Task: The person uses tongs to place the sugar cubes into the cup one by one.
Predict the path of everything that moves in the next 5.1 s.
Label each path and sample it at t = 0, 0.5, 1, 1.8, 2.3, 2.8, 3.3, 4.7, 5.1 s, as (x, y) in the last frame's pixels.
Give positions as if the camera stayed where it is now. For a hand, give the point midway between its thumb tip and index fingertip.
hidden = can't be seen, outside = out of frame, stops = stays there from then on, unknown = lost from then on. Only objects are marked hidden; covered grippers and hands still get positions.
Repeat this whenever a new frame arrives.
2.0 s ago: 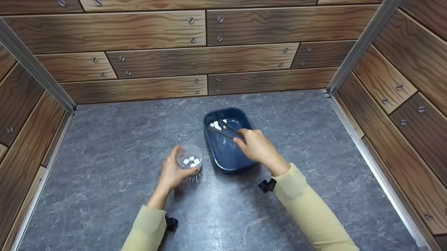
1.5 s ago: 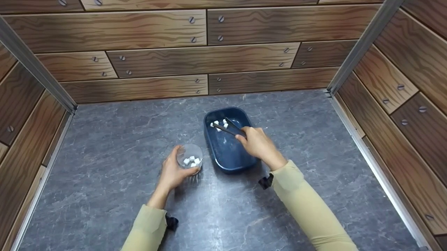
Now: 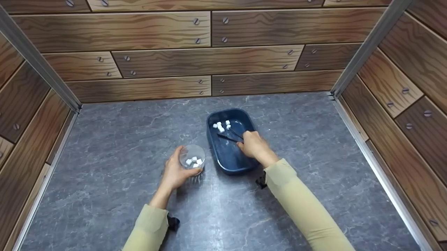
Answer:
dark metal tongs: (231, 137) (230, 137) (229, 135) (230, 135) (234, 135) (233, 134) (223, 138) (209, 150) (211, 145)
white sugar cube: (222, 130) (222, 130) (222, 130) (221, 129) (224, 129) (222, 127) (209, 130) (193, 143) hidden
right hand: (247, 146) (246, 146) (245, 144) (247, 143) (249, 144) (247, 145) (240, 151) (228, 162) (229, 155)

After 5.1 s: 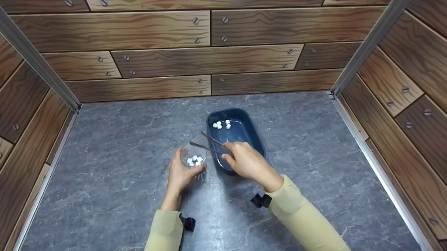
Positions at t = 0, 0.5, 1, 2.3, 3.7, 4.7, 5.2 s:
dark metal tongs: (211, 145) (224, 137) (232, 132) (237, 129) stops
right hand: (229, 154) (239, 145) (246, 141) (250, 140) stops

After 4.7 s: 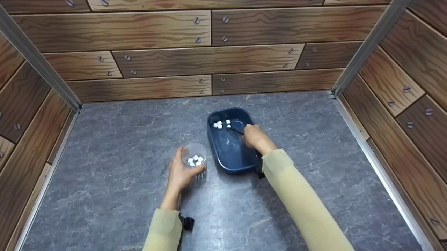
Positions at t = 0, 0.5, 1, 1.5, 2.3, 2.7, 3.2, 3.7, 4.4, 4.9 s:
dark metal tongs: (237, 130) (237, 132) (237, 132) (236, 131) (232, 134) (223, 142) (213, 150) (214, 146) (230, 135) (233, 128)
white sugar cube: (228, 125) (229, 127) (228, 128) (226, 125) (220, 127) (208, 135) (199, 143) hidden hidden hidden
right hand: (251, 139) (251, 140) (250, 141) (249, 140) (247, 147) (239, 156) (232, 162) (232, 158) (245, 146) (248, 138)

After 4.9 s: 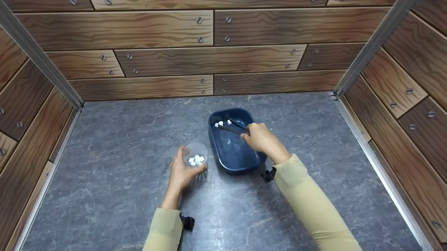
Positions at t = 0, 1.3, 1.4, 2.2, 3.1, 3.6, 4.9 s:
dark metal tongs: (234, 128) (230, 131) (230, 131) (229, 133) (234, 132) (237, 131) (221, 137)
white sugar cube: (221, 125) (221, 125) (221, 125) (220, 127) (225, 127) (228, 125) (207, 128)
right hand: (249, 138) (243, 143) (243, 143) (243, 144) (248, 142) (251, 142) (238, 150)

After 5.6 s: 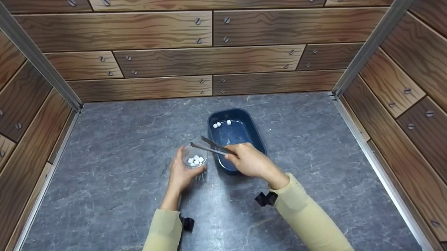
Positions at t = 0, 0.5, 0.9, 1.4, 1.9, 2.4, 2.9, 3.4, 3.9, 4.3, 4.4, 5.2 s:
dark metal tongs: (213, 147) (224, 134) (231, 122) (237, 124) (238, 126) (238, 126) (237, 127) (235, 127) (234, 127) (235, 127) stops
right hand: (231, 159) (240, 148) (245, 136) (250, 136) stops

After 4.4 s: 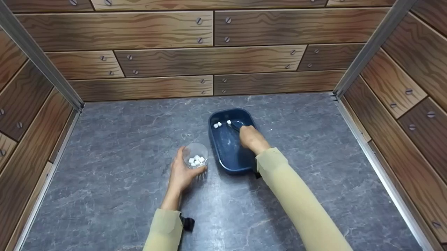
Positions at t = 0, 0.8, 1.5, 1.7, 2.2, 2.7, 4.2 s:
dark metal tongs: (235, 127) (238, 125) (236, 130) (234, 132) (227, 140) (218, 150) (234, 133)
white sugar cube: (228, 122) (229, 119) (225, 121) (222, 122) (212, 130) (202, 140) hidden
right hand: (250, 138) (252, 137) (251, 142) (250, 146) (245, 154) (239, 164) (249, 147)

